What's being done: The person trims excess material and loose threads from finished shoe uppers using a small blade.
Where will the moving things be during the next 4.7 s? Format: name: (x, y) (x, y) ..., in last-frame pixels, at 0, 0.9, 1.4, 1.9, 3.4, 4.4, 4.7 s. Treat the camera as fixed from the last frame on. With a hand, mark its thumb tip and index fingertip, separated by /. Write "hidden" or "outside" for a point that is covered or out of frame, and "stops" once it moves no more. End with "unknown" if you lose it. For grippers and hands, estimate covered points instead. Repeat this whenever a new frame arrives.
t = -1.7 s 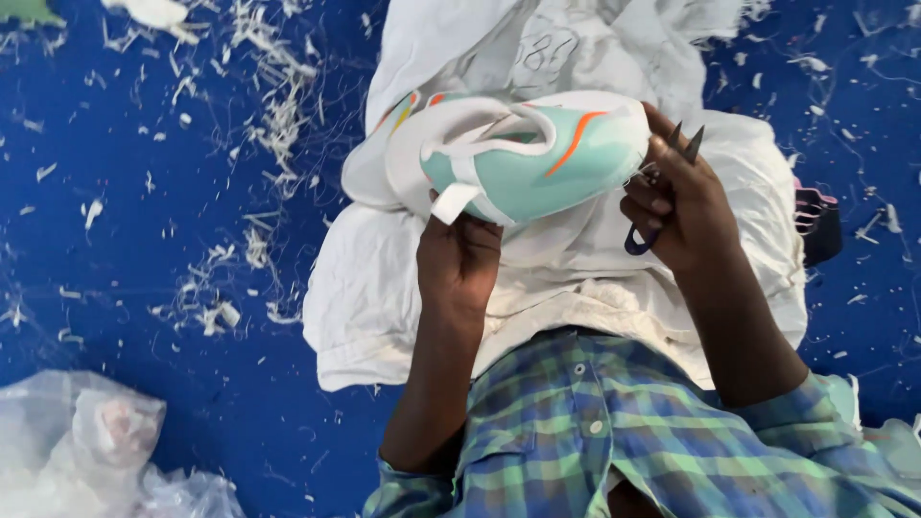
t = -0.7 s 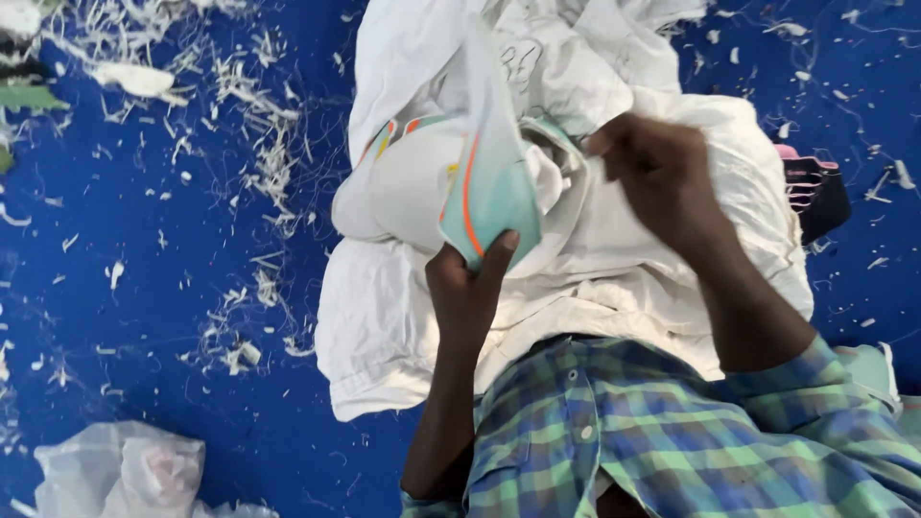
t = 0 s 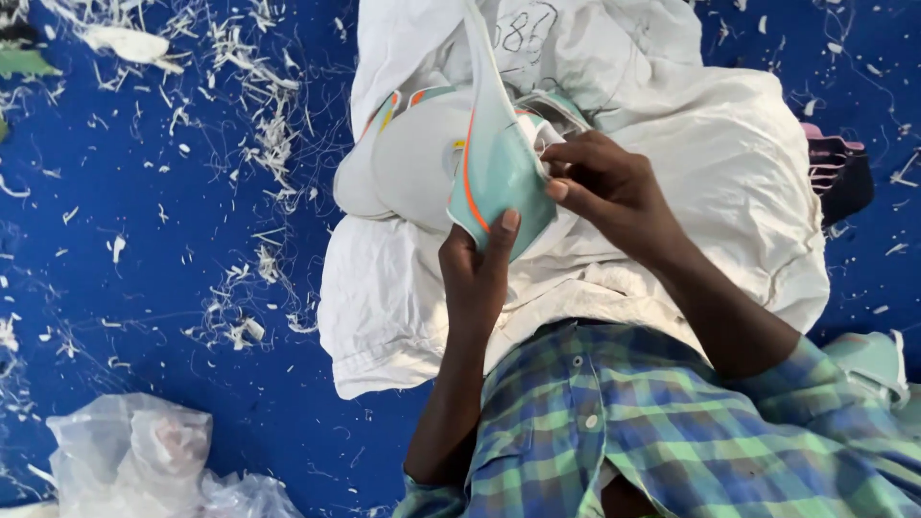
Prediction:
black thread snips: hidden hidden (621, 160) hidden (601, 217) (578, 229) (567, 214)
mint and white shoe upper: (499, 158) (514, 171) (510, 135) (494, 165) (557, 189) stops
left hand: (509, 216)/(510, 216) (535, 234)/(536, 234) (555, 238)/(534, 218) (385, 219)/(420, 204) (554, 235)/(556, 207) (535, 219)/(530, 216) (525, 209)/(523, 195)
right hand: (552, 192)/(547, 167) (595, 140)/(593, 142) (579, 170)/(584, 155) (771, 67)/(767, 54) (594, 227)/(590, 197) (569, 235)/(571, 215) (560, 221)/(562, 205)

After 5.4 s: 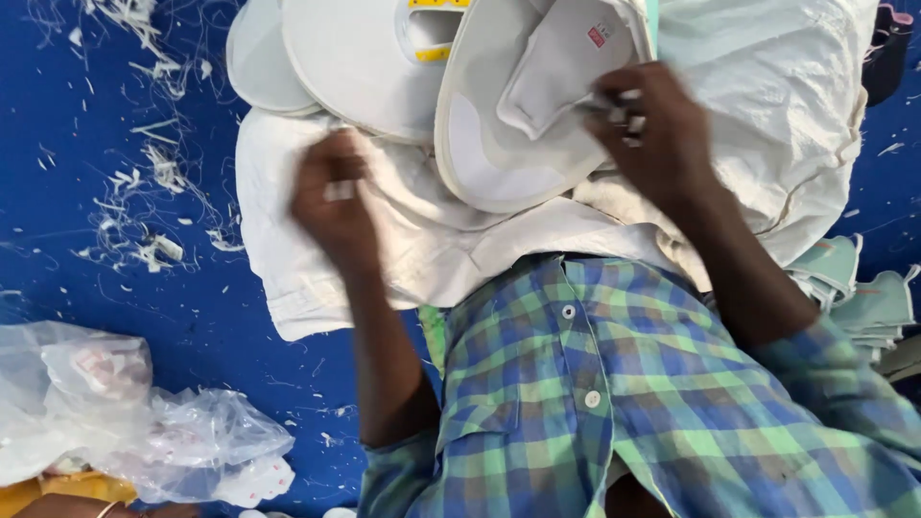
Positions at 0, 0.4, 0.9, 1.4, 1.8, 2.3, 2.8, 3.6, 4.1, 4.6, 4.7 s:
black thread snips: (612, 109) (684, 85) (694, 75) (661, 99) (632, 120) (644, 125) (620, 121) (585, 116) (646, 86) (619, 86) (614, 95)
mint and white shoe upper: (544, 89) (544, 75) (507, 72) (475, 118) (453, 109) (469, 60) outside hidden hidden hidden hidden
mint and white shoe upper: (371, 55) (371, 55) (371, 55) (371, 55) (371, 55) (371, 55) (371, 55) (431, 80) (519, 152) (527, 150) (520, 146)
left hand: (353, 156)/(353, 143) (322, 141)/(250, 116) (381, 171)/(418, 125) (325, 242)/(411, 122) (374, 206)/(414, 138) (367, 202)/(382, 170) (323, 163)/(330, 103) (447, 190)/(374, 138) (409, 76)/(412, 92) (503, 148)/(502, 123) (498, 138)/(495, 126)
right hand: (582, 125)/(601, 94) (647, 98)/(672, 45) (655, 68)/(673, 2) (610, 75)/(620, 32) (593, 84)/(613, 20) (614, 91)/(612, 43) outside (546, 140)/(546, 98) (581, 113)/(605, 36) (580, 120)/(601, 42) (581, 119)/(593, 55)

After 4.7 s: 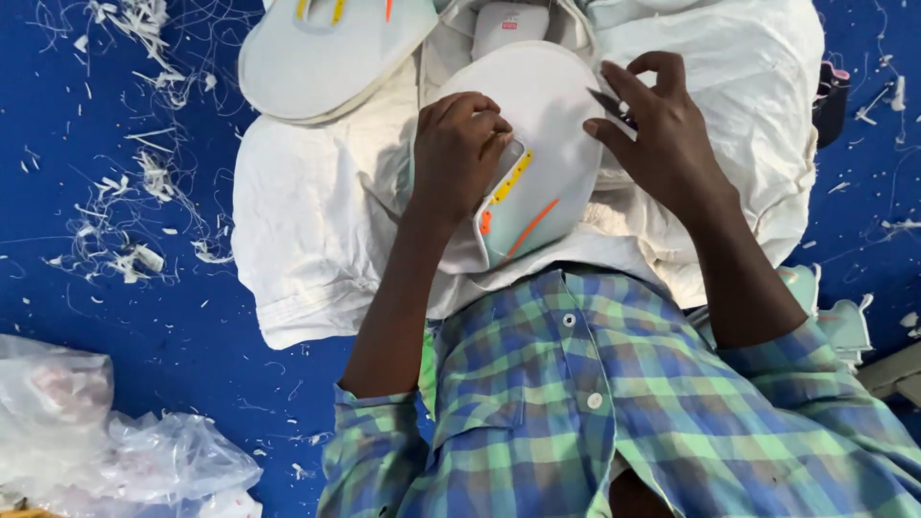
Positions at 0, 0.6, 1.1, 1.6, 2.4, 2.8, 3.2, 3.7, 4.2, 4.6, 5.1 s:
black thread snips: (619, 109) (553, 130) (581, 145) (597, 150) (659, 134) (752, 110) (723, 79) (661, 99) (579, 135) (601, 132) (619, 105)
mint and white shoe upper: (525, 155) (520, 159) (515, 147) (510, 148) (541, 115) (634, 28) (558, 44) (501, 117) (541, 76) (520, 101) (505, 113)
left hand: (508, 143)/(506, 132) (513, 117)/(510, 117) (522, 207)/(492, 185) (313, 133)/(274, 115) (500, 163)/(490, 138) (376, 123)/(291, 76) (554, 179)/(520, 171) (504, 182)/(489, 198) (532, 146)/(528, 121) (520, 102)/(503, 116) (477, 110)/(480, 130)
right hand: (587, 130)/(602, 72) (543, 135)/(543, 125) (560, 159)/(565, 129) (572, 162)/(575, 135) (624, 130)/(623, 105) (719, 83)/(730, 59) (716, 35)/(672, 7) (593, 97)/(604, 80) (537, 141)/(543, 117) (574, 137)/(572, 86) (571, 108)/(581, 66)

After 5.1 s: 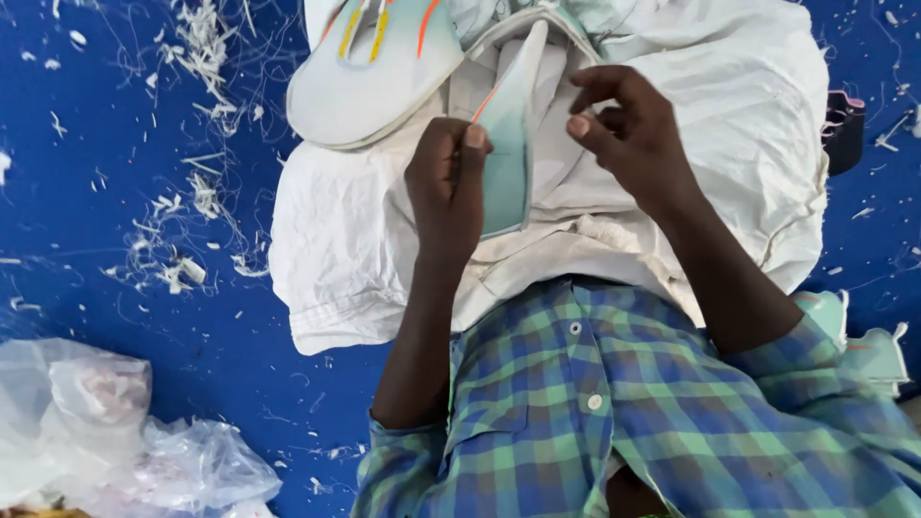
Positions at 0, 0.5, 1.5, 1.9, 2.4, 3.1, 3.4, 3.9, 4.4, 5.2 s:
black thread snips: (612, 122) (571, 116) (580, 121) (570, 138) (530, 135) (467, 166) (472, 139) (727, 60) (644, 150) (623, 136)
mint and white shoe upper: (509, 137) (495, 137) (512, 216) (517, 226) (511, 218) (530, 214) (530, 215) (599, 138) (542, 152) (531, 152)
left hand: (477, 131)/(481, 149) (445, 144)/(441, 160) (428, 181)/(422, 155) (442, 164)/(435, 158) (433, 120)/(420, 137) (431, 127)/(426, 144) (430, 130)/(429, 143) (399, 144)/(325, 116) (578, 165)/(560, 153) (381, 159)/(376, 153)
right hand: (566, 127)/(574, 89) (536, 131)/(535, 134) (542, 143)/(544, 92) (541, 151)/(547, 129) (505, 152)/(507, 112) (455, 179)/(457, 155) (458, 155)/(460, 121) (651, 78)/(654, 68) (614, 159)/(629, 143) (596, 143)/(609, 98)

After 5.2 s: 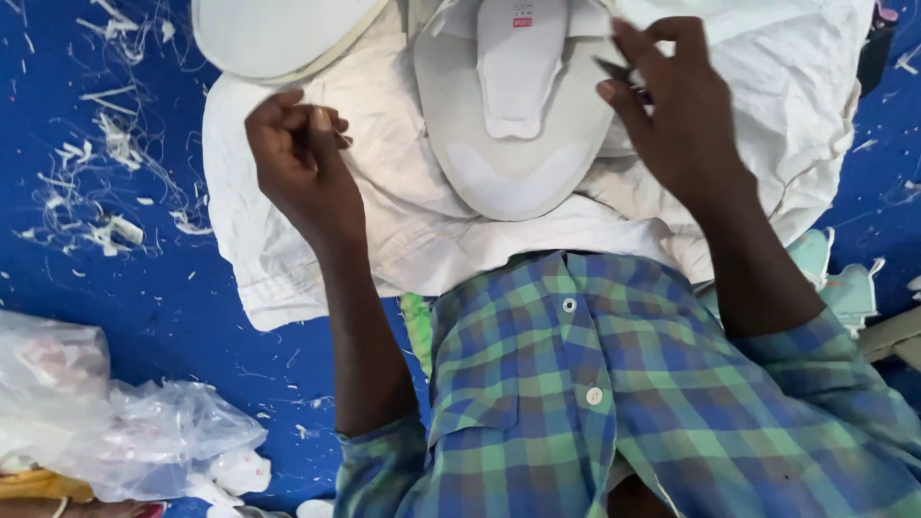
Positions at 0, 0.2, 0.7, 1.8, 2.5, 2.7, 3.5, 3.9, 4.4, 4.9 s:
black thread snips: (630, 82) (542, 108) (519, 127) (662, 82) (620, 176) (565, 211) (569, 205) (586, 169) (681, 151) (590, 177)
mint and white shoe upper: (518, 101) (515, 100) (522, 97) (494, 72) (383, 94) (376, 92) (397, 102) (420, 106) (390, 110) (440, 87)
left hand: (332, 110)/(325, 103) (435, 114)/(432, 80) (497, 147)/(497, 143) (378, 151)/(410, 111) (384, 187)/(367, 43) (382, 194)/(342, 41) (394, 205)/(392, 70) (394, 205)/(402, 64) (361, 204)/(391, 82) (372, 160)/(414, 113)
right hand: (597, 91)/(618, 31) (525, 125)/(528, 87) (519, 135)/(524, 126) (609, 81)/(626, 28) (601, 136)/(569, 111) (552, 184)/(514, 172) (550, 181)/(531, 165) (546, 179)/(559, 121) (616, 134)/(621, 124) (556, 172)/(544, 130)

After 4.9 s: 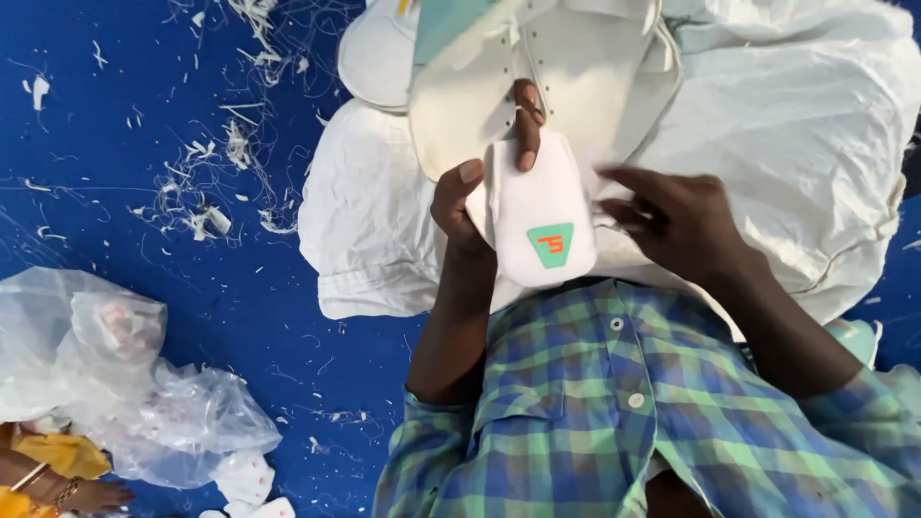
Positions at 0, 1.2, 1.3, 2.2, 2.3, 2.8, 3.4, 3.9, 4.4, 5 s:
black thread snips: (645, 210) (750, 157) (748, 159) (627, 155) (611, 154) (649, 118) (685, 85) (827, 24) (770, 68) (843, 54)
mint and white shoe upper: (532, 115) (603, 180) (603, 174) (584, 203) (582, 207) (588, 210) (588, 178) (627, 61) (661, 92) (724, 76)
left hand: (465, 167)/(500, 138) (547, 79)/(534, 68) (536, 82)/(522, 76) (548, 91)/(543, 105) (537, 87)/(537, 101) (537, 74)/(543, 85) (441, 93)/(384, 37) (570, 129)/outside (627, 73)/(614, 42) (703, 52)/outside
right hand: (613, 205)/(609, 165) (708, 134)/(701, 98) (707, 136)/(701, 100) (579, 131)/(578, 97) (571, 152)/(571, 103) (548, 150)/(546, 130) (656, 94)/(666, 67) (770, 9)/outside (752, 22)/outside (844, 9)/outside

